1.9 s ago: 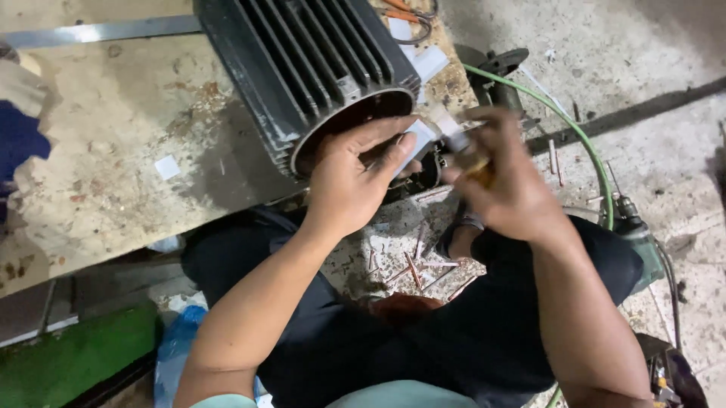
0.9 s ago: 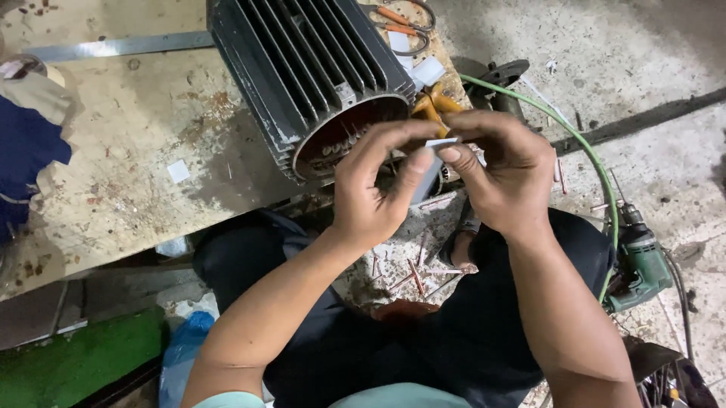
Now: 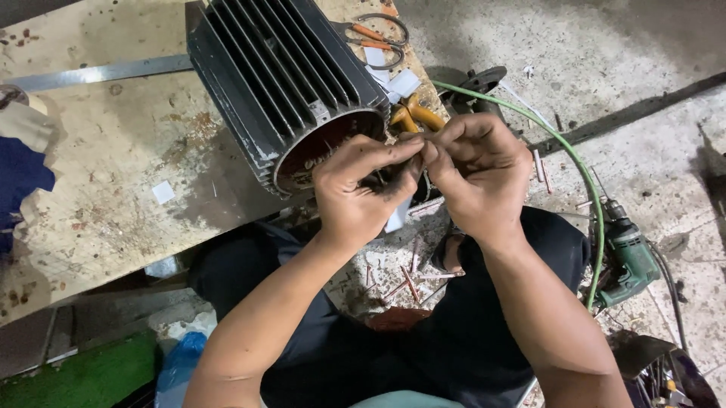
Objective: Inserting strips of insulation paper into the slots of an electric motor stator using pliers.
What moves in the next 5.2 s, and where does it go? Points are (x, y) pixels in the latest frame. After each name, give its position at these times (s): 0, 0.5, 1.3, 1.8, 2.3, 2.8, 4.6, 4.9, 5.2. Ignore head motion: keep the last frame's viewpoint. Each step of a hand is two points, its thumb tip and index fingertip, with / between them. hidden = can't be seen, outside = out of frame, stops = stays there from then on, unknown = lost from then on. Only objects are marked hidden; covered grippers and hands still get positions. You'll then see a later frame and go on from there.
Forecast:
white insulation paper strip: (408, 195) (414, 187) (416, 153) (415, 160) (410, 190) (414, 174) (364, 178) (364, 184) (360, 169)
left hand: (419, 161)/(415, 144) (422, 171)/(430, 154) (414, 168)/(405, 131) (409, 148)/(404, 130) (415, 151)/(423, 132) (416, 152)/(419, 135) unknown
right hand: (427, 147)/(439, 144) (436, 145)/(426, 143) (439, 134)/(449, 126) (411, 138)/(417, 126) (428, 129)/(416, 127) (436, 132)/(418, 124) (344, 183)/(348, 176) (345, 185)/(351, 176) (344, 173)/(343, 156)

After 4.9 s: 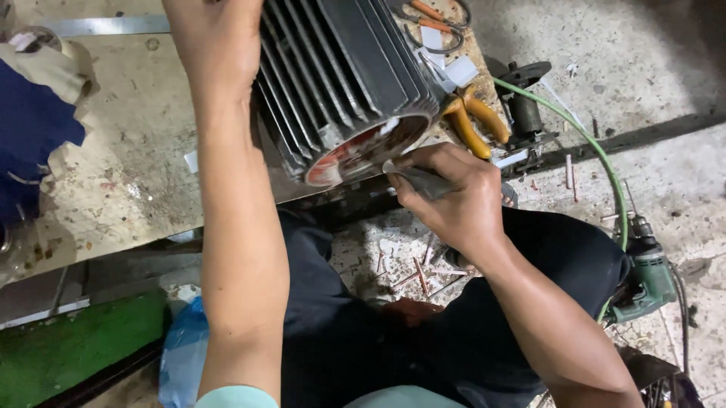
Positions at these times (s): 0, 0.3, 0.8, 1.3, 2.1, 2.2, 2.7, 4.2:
black finned motor stator: (338, 70) (340, 60) (342, 64) (343, 70) (342, 72) (342, 70) (364, 75) (343, 34)
white insulation paper strip: (413, 177) (408, 160) (398, 154) (391, 153) (384, 159) (385, 157) (384, 141) hidden
left hand: outside outside outside outside/(250, 17) outside outside (344, 26)/outside (404, 77)/(423, 68)
right hand: (392, 175)/(400, 166) (390, 162)/(392, 144) (378, 144)/(378, 135) (379, 155)/(379, 139) (370, 164)/(389, 144) (369, 162)/(385, 147) (376, 161)/(375, 158) (372, 151)/(388, 139)

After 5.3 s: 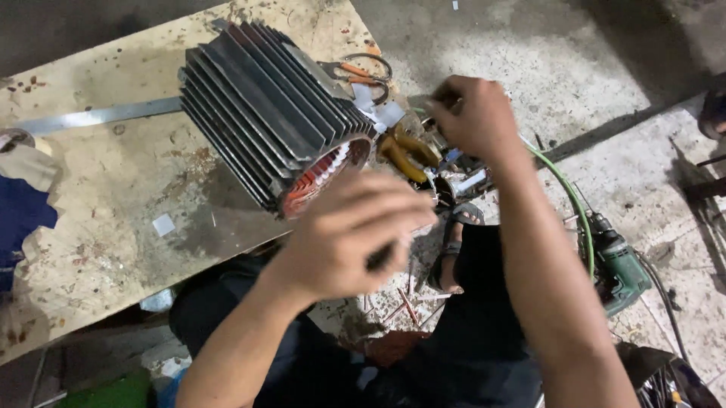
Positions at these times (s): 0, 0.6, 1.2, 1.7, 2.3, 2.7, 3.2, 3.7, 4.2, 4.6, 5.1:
yellow-handled pliers: (402, 150) (416, 127) (396, 108) (421, 105) (494, 108) (499, 146) (472, 161) (458, 150) (457, 155) (446, 171) (435, 174)
white insulation paper strip: (388, 116) (388, 116) (388, 116) (397, 127) (430, 112) (450, 163) (419, 171) (404, 173) (388, 177) (367, 183) (343, 182)
left hand: (407, 225)/(427, 220) (398, 241)/(410, 193) (413, 226)/(408, 186) (418, 212)/(413, 167) (441, 221)/(422, 154) (431, 187)/(451, 163) (406, 172)/(410, 162) (404, 172)/(407, 165) (401, 170)/(403, 164) (392, 176)/(397, 166) (383, 165)/(388, 160)
right hand: (423, 110)/(426, 111) (405, 143)/(408, 109) (376, 126)/(399, 99) (403, 117)/(417, 102) (457, 109)/(461, 111) (456, 155)/(463, 155) (445, 186)/(456, 134) (428, 168)/(424, 161) (411, 162)/(421, 183) (403, 165)/(419, 179) (389, 167)/(410, 188)

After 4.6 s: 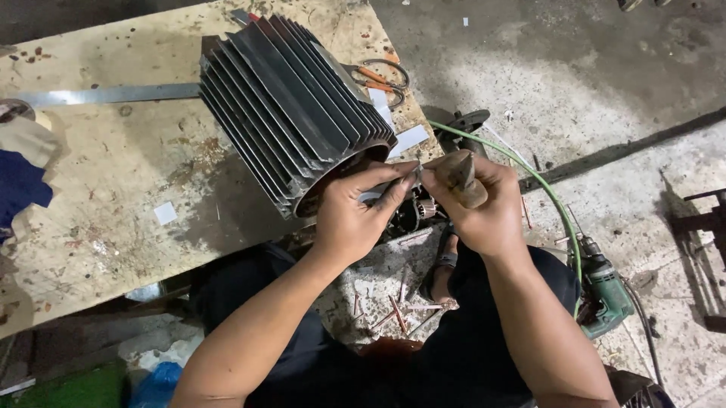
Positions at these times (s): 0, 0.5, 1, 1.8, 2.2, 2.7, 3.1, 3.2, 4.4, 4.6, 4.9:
yellow-handled pliers: (464, 181) (455, 183) (452, 186) (441, 200) (427, 210) (433, 201) (438, 206) (456, 195) (476, 184) stops
white insulation paper strip: (391, 187) (371, 184) (382, 186) (376, 183) (373, 187) (381, 188) (404, 177) (391, 181) (407, 192) (409, 193) (403, 195)
left hand: (408, 182)/(414, 172) (401, 170)/(406, 166) (410, 180)/(409, 168) (395, 181)/(395, 169) (394, 185)/(394, 171) (406, 186)/(402, 175) (400, 180)/(392, 167) (395, 174)/(379, 169) (412, 189)/(414, 176) (412, 190)/(419, 179) (409, 191)/(418, 183)
right hand: (420, 172)/(435, 187) (408, 172)/(427, 195) (413, 173)/(424, 186) (425, 216)/(419, 199) (412, 232)/(407, 209) (412, 205)/(421, 193) (407, 235)/(418, 215) (416, 213)/(426, 206) (426, 176)/(432, 183) (431, 180)/(428, 181) (429, 175)/(444, 194)

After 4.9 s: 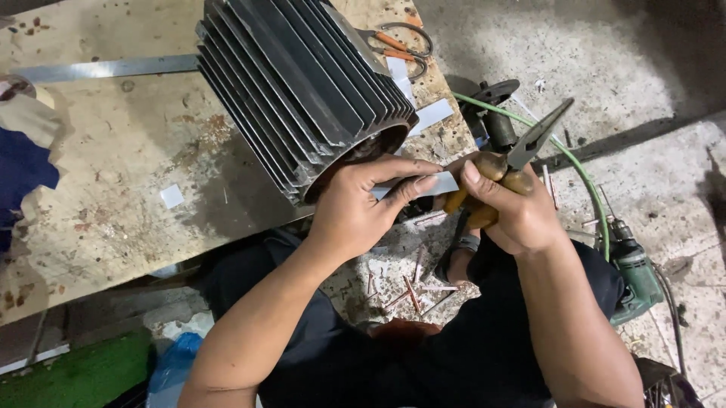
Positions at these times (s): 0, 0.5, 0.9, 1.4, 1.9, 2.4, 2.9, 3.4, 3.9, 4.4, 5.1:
yellow-handled pliers: (510, 165) (492, 191) (477, 193) (480, 188) (488, 177) (456, 200) (453, 193) (464, 176) (435, 126) stops
white insulation paper strip: (422, 186) (411, 182) (411, 176) (407, 178) (411, 167) (408, 176) (407, 171) (413, 164) (407, 172) (412, 196) (426, 212)
left hand: (430, 178)/(440, 170) (424, 180)/(435, 168) (437, 174)/(436, 158) (431, 165)/(431, 160) (429, 170)/(430, 159) (418, 178)/(417, 168) (419, 175)/(418, 165) (419, 163)/(421, 153) (403, 163)/(411, 165) (412, 164)/(423, 156) (433, 178)/(437, 158)
right hand: (453, 159)/(469, 181) (439, 173)/(440, 173) (442, 161)/(443, 169) (445, 165)/(442, 161) (429, 183)/(439, 173) (454, 223)/(436, 187) (434, 194)/(437, 169) (445, 197)/(456, 151) (428, 150)/(435, 129) (426, 181)/(430, 180) (444, 161)/(443, 153)

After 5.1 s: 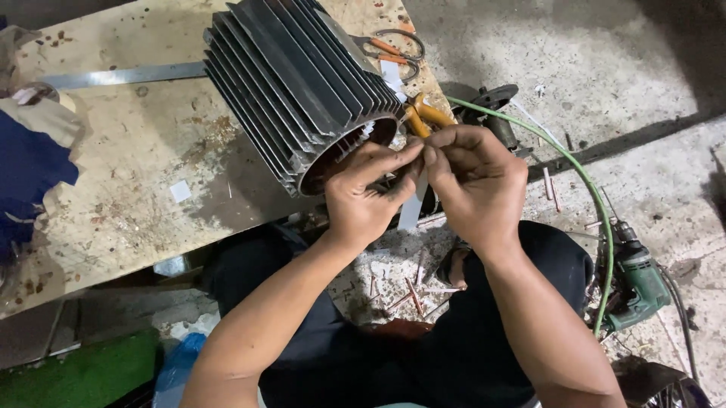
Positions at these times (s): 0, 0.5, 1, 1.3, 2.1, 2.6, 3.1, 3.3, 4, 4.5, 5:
black finned motor stator: (302, 93) (302, 93) (302, 93) (302, 93) (302, 93) (302, 93) (302, 93) (302, 93) (302, 93) (310, 93) (316, 92)
white insulation paper strip: (413, 198) (418, 206) (442, 161) (460, 147) (413, 204) (412, 206) (407, 158) (406, 161) (407, 189) (394, 176) (365, 174)
left hand: (420, 167)/(420, 147) (427, 179)/(432, 165) (398, 168)/(393, 160) (417, 181)/(412, 173) (413, 166)/(413, 146) (417, 173)/(421, 160) (395, 158)/(393, 138) (394, 159)/(385, 133) (401, 194)/(394, 175) unknown
right hand: (428, 150)/(427, 143) (443, 151)/(421, 147) (445, 166)/(447, 147) (475, 135)/(493, 106) (419, 145)/(418, 128) (434, 148)/(415, 148) (391, 165)/(396, 143) (391, 168)/(387, 147) (389, 204)/(392, 177) (377, 178)/(385, 170) (341, 175)/(342, 166)

